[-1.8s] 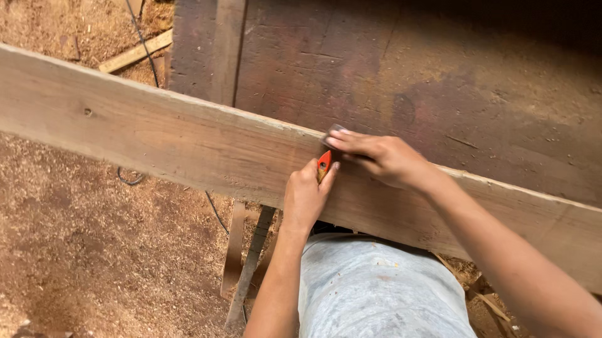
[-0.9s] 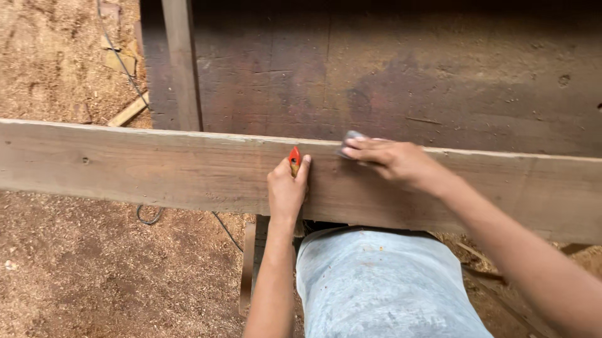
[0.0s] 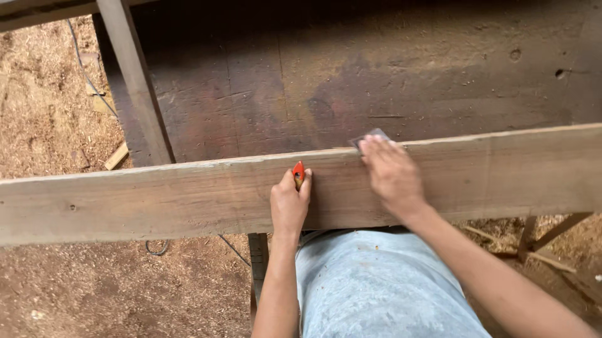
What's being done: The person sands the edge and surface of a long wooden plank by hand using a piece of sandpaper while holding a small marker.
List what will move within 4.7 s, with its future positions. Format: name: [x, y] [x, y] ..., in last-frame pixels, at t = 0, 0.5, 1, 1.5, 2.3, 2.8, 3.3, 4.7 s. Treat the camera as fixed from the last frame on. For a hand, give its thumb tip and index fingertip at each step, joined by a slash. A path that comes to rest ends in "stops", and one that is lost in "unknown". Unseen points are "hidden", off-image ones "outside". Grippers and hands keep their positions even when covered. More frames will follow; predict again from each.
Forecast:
gray piece of sandpaper: [370, 138] [360, 141] [371, 142] [399, 157] [425, 151] [416, 147] [405, 153] [412, 152]
small brush with red-tipped handle: [298, 176] [293, 176] [344, 174] [368, 184] [383, 174] [377, 168] stops
left hand: [308, 170]/[300, 181] [306, 172]/[301, 187] [348, 183]/[336, 179] [373, 191]/[363, 188] [392, 177]/[379, 185] [388, 172]/[376, 182] [388, 171]/[375, 183] [389, 174]/[383, 179]
right hand: [360, 152]/[355, 138] [369, 165]/[363, 147] [374, 164]/[370, 144] [401, 183]/[394, 159] [424, 177]/[420, 154] [419, 175]/[413, 153] [416, 176]/[407, 154] [415, 180]/[413, 155]

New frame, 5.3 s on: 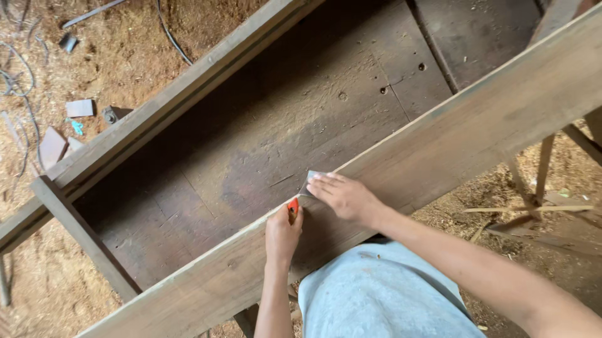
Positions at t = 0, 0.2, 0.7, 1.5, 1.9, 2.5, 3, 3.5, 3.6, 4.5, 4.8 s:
gray piece of sandpaper: [309, 180] [331, 168] [325, 176] [348, 160] [366, 140] [347, 153] [334, 160] [354, 143] [353, 149] [333, 157] [334, 157]
small brush with red-tipped handle: [292, 210] [303, 209] [309, 200] [318, 192] [326, 182] [324, 183] [327, 190] [329, 191] [329, 194] [314, 196] [314, 196]
left hand: [302, 208]/[294, 217] [312, 208]/[301, 216] [318, 202]/[307, 206] [331, 188]/[328, 199] [339, 184]/[330, 194] [335, 183]/[327, 193] [337, 188]/[325, 193] [337, 195]/[330, 206] [338, 194]/[327, 202] [324, 197]/[317, 209] [325, 196]/[317, 209]
right hand: [331, 194]/[316, 182] [343, 186]/[330, 171] [334, 200]/[322, 188] [361, 179]/[344, 167] [367, 161]/[355, 150] [361, 167]/[347, 153] [350, 170]/[337, 162] [357, 155]/[352, 145] [352, 163]/[343, 155] [341, 168]/[331, 158] [344, 167]/[336, 159]

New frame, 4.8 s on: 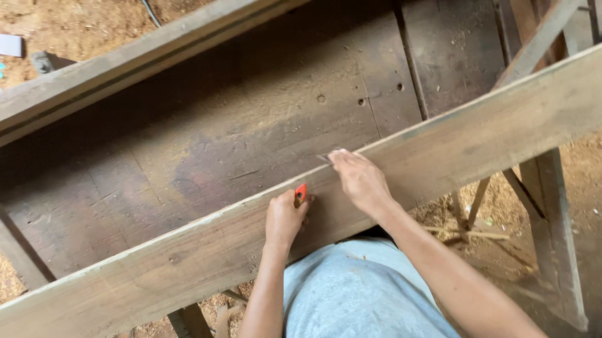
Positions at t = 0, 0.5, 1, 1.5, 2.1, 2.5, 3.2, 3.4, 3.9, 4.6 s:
gray piece of sandpaper: [327, 158] [308, 175] [344, 157] [324, 172] [352, 157] [361, 155] [331, 163] [343, 156] [323, 169] [334, 165]
small brush with red-tipped handle: [299, 195] [299, 199] [303, 201] [311, 199] [323, 189] [319, 192] [310, 195] stops
left hand: [311, 197]/[300, 209] [312, 199]/[299, 203] [315, 203]/[305, 213] [324, 199]/[312, 208] [331, 193]/[321, 196] [331, 191]/[322, 204] [319, 198]/[312, 207] [323, 193]/[313, 206] [326, 193]/[318, 203] [325, 191]/[321, 201]
right hand: [336, 170]/[328, 160] [327, 176]/[313, 166] [350, 172]/[344, 164] [344, 176]/[334, 166] [360, 163]/[346, 158] [368, 158]/[358, 151] [345, 173]/[343, 174] [357, 161]/[349, 154] [339, 175]/[330, 165] [343, 175]/[332, 162]

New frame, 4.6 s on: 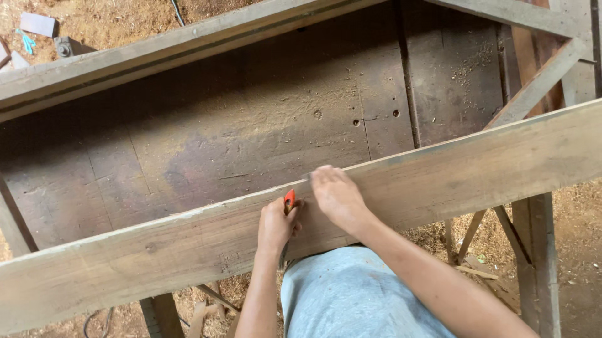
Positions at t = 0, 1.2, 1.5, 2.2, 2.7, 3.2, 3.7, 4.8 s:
gray piece of sandpaper: [310, 176] [313, 174] [306, 177] [291, 184] [326, 168] [302, 173] [326, 166] [351, 165]
small brush with red-tipped handle: [289, 202] [286, 202] [288, 202] [289, 202] [287, 201] [291, 197] [295, 196] [340, 186]
left hand: [300, 201]/[296, 210] [299, 203]/[296, 210] [300, 201]/[296, 211] [299, 205]/[297, 209] [297, 199]/[290, 211] [301, 200]/[295, 204] [306, 197]/[291, 206] [352, 182]/[341, 191]
right hand: [318, 187]/[309, 173] [317, 188]/[310, 181] [317, 186]/[308, 176] [304, 193]/[287, 186] [330, 171]/[323, 164] [319, 183]/[314, 169] [337, 173]/[336, 171] [361, 176]/[355, 165]

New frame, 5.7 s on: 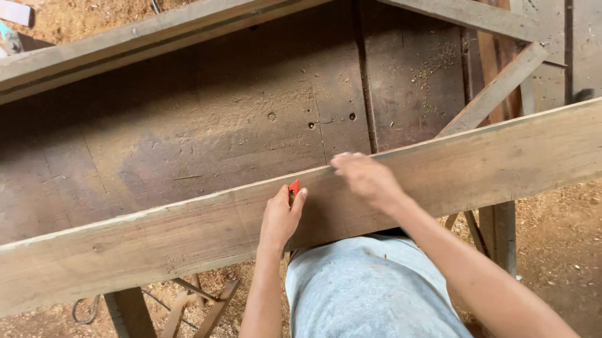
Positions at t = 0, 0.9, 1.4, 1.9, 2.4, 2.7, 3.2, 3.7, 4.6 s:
gray piece of sandpaper: [335, 165] [329, 164] [360, 163] [364, 161] [380, 152] [375, 154] [409, 146] [396, 151] [387, 156]
small brush with red-tipped handle: [293, 192] [319, 183] [332, 183] [349, 184] [348, 182] [350, 182] [360, 179] stops
left hand: [303, 190]/[292, 200] [328, 184]/[316, 191] [343, 184]/[329, 191] [358, 187]/[344, 191] [360, 183]/[345, 189] [361, 183]/[346, 188] [371, 181]/[356, 193] [374, 180]/[355, 188] [370, 181]/[351, 191]
right hand: [339, 172]/[328, 159] [343, 170]/[335, 160] [371, 171]/[362, 159] [370, 165]/[367, 157] [381, 166]/[376, 152] [378, 173]/[374, 156] [396, 161]/[396, 147] [394, 169]/[391, 155] [391, 168]/[390, 155]

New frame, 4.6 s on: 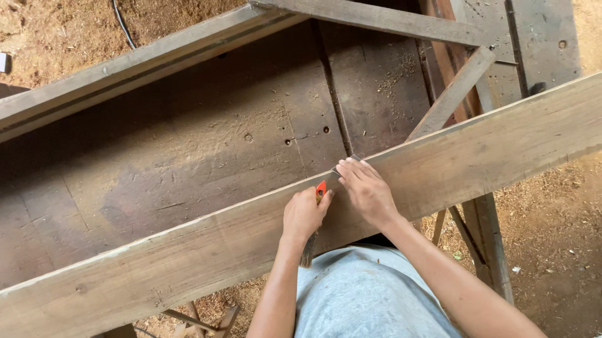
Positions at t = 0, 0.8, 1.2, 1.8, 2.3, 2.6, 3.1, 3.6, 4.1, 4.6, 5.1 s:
gray piece of sandpaper: [344, 165] [337, 157] [334, 160] [292, 173] [316, 167] [329, 166] [294, 180] [295, 168] [262, 184] [288, 179] [252, 188]
small brush with red-tipped handle: [320, 192] [301, 190] [278, 204] [271, 196] [282, 197] [284, 203] [276, 209] [259, 202] [258, 201] [250, 207] [235, 210]
left hand: [333, 191]/[317, 202] [313, 190]/[302, 207] [290, 202]/[281, 222] [282, 196]/[274, 211] [291, 199]/[280, 214] [294, 204]/[283, 219] [286, 209]/[274, 218] [267, 204]/[256, 212] [263, 206]/[255, 211] [257, 210]/[248, 218] [242, 212]/[234, 219]
right hand: [349, 176]/[347, 164] [342, 172]/[338, 164] [330, 173]/[330, 165] [302, 183]/[298, 172] [314, 179]/[309, 168] [319, 184]/[316, 172] [301, 191]/[295, 179] [289, 182]/[287, 172] [266, 195]/[262, 183] [281, 185]/[283, 178] [261, 199]/[259, 190]

